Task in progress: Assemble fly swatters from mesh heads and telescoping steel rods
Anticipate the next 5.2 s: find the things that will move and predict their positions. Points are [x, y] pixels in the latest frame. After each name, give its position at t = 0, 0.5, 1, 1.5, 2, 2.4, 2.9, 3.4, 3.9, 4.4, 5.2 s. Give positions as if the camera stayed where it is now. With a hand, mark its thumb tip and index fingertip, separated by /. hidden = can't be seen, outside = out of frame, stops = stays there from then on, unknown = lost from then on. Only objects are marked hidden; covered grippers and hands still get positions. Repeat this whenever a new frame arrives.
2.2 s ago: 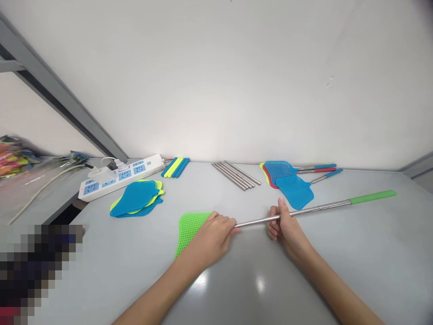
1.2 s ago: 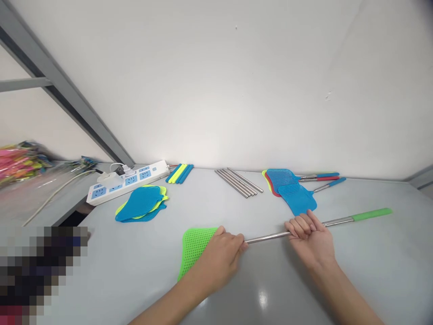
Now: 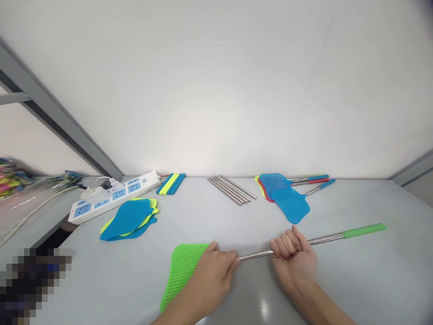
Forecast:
green fly swatter with steel rod: [267, 253] [267, 252] [269, 242] [280, 235] [285, 233] [286, 233] [286, 234] [283, 236] stops
left hand: [238, 258]/[231, 278] [242, 259]/[237, 279] [236, 251]/[240, 256] [234, 247]/[238, 227] [229, 239]/[220, 215] [237, 249]/[232, 219] [235, 255]/[240, 226] [211, 261]/[238, 227] [213, 262]/[238, 227] [214, 260]/[236, 227] [231, 252]/[235, 226]
right hand: [294, 228]/[299, 253] [291, 225]/[297, 249] [292, 223]/[299, 241] [301, 219]/[308, 234] [308, 217]/[315, 232] [307, 217]/[315, 233] unknown

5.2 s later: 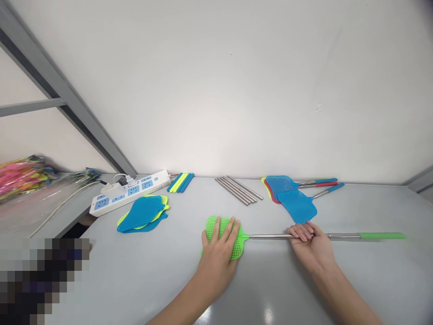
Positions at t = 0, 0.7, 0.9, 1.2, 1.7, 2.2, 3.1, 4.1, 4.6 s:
green fly swatter with steel rod: [287, 237] [294, 231] [295, 229] [297, 229] [280, 236] [276, 246] [276, 250] [275, 253] [274, 254]
left hand: [237, 248]/[242, 224] [239, 244]/[237, 217] [237, 243]/[236, 215] [231, 236]/[218, 207] [245, 252]/[245, 226] [247, 256]/[240, 272] [244, 253]/[239, 271] [246, 255]/[241, 273] [249, 256]/[244, 272]
right hand: [305, 221]/[314, 235] [313, 217]/[321, 230] [314, 217]/[322, 230] [315, 218]/[324, 230] [302, 221]/[309, 234] [300, 218]/[304, 236] [302, 226]/[307, 248] [298, 229]/[301, 252] [297, 230]/[300, 253]

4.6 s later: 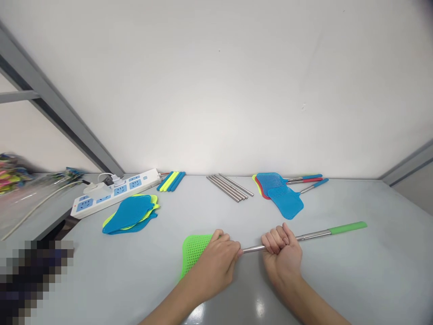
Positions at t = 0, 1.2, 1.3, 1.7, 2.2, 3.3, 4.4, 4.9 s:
green fly swatter with steel rod: [262, 247] [261, 248] [261, 248] [260, 251] [260, 252] [259, 241] [260, 248] [255, 238]
left hand: [238, 251]/[234, 267] [242, 251]/[238, 265] [243, 251]/[239, 265] [243, 252]/[240, 267] [244, 254]/[242, 269] [241, 251]/[238, 264] [236, 257]/[239, 272] [244, 250]/[234, 260]
right hand: [284, 224]/[286, 245] [282, 226]/[284, 244] [281, 225]/[284, 245] [280, 227]/[283, 247] [279, 229]/[282, 249] [282, 211]/[278, 226] [282, 217]/[285, 241] [276, 209]/[281, 228]

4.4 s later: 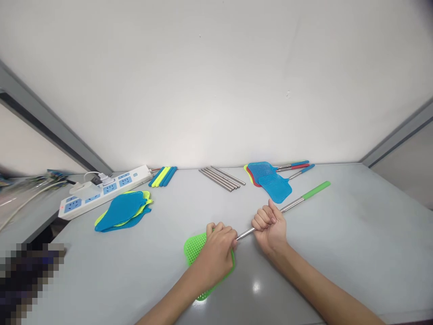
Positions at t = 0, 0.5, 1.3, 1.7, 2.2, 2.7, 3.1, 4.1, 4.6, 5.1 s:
green fly swatter with steel rod: [252, 230] [247, 222] [229, 213] [230, 214] [233, 215] [233, 217] [232, 215] [225, 219] [226, 229] [222, 230]
left hand: [230, 240]/[233, 253] [237, 233]/[228, 244] [214, 218]/[216, 222] [214, 219]/[217, 222] [214, 219]/[218, 223] [214, 221]/[220, 225] [216, 220]/[219, 221] [223, 223]/[224, 229] [225, 230]/[224, 241] [220, 230]/[221, 243]
right hand: [271, 201]/[274, 222] [265, 194]/[270, 211] [287, 186]/[293, 191] [311, 185]/[302, 188] [313, 190]/[300, 189] [314, 193]/[304, 196] [311, 193]/[302, 197] [297, 189]/[289, 201] [301, 196]/[290, 211] [297, 200]/[288, 215]

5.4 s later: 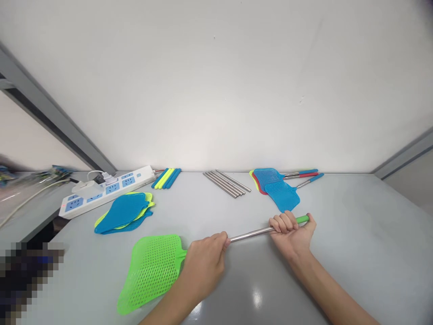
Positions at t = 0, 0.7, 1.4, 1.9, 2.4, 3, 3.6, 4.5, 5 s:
green fly swatter with steel rod: [225, 241] [224, 240] [218, 233] [220, 242] [224, 240] [218, 235] [236, 218] [225, 220] [224, 219]
left hand: [224, 241]/[223, 255] [224, 239]/[224, 253] [225, 232]/[222, 243] [225, 240]/[225, 254] [230, 238]/[228, 249] [233, 234]/[222, 243] [227, 236]/[237, 230] [209, 219]/[212, 210] [207, 220]/[213, 213]
right hand: [309, 213]/[297, 228] [302, 210]/[292, 226] [290, 213]/[291, 220] [294, 219]/[294, 232] [299, 213]/[296, 225] [293, 216]/[284, 216] [303, 215]/[302, 219] [292, 218]/[294, 220] [290, 219]/[294, 219]

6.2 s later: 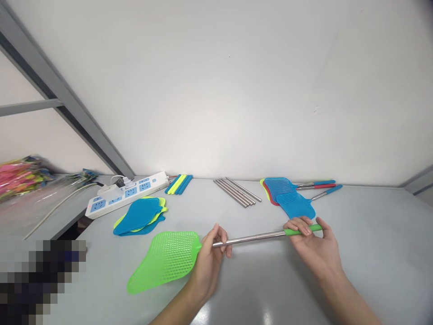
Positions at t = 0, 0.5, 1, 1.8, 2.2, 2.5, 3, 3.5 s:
green fly swatter with steel rod: [231, 242] [234, 250] [236, 260] [231, 265] [231, 263] [231, 279] [232, 257] [241, 242]
left hand: [218, 226]/[224, 245] [229, 236]/[240, 262] [239, 246]/[239, 278] [241, 249]/[245, 277] [240, 249]/[242, 276] [250, 256]/[252, 284] [243, 242]/[252, 265] [234, 236]/[247, 250]
right hand: [314, 220]/[315, 227] [322, 221]/[323, 231] [317, 222]/[321, 235] [314, 228]/[316, 244] [316, 229]/[317, 246] [305, 232]/[306, 250] [304, 224]/[308, 242] [312, 219]/[318, 234]

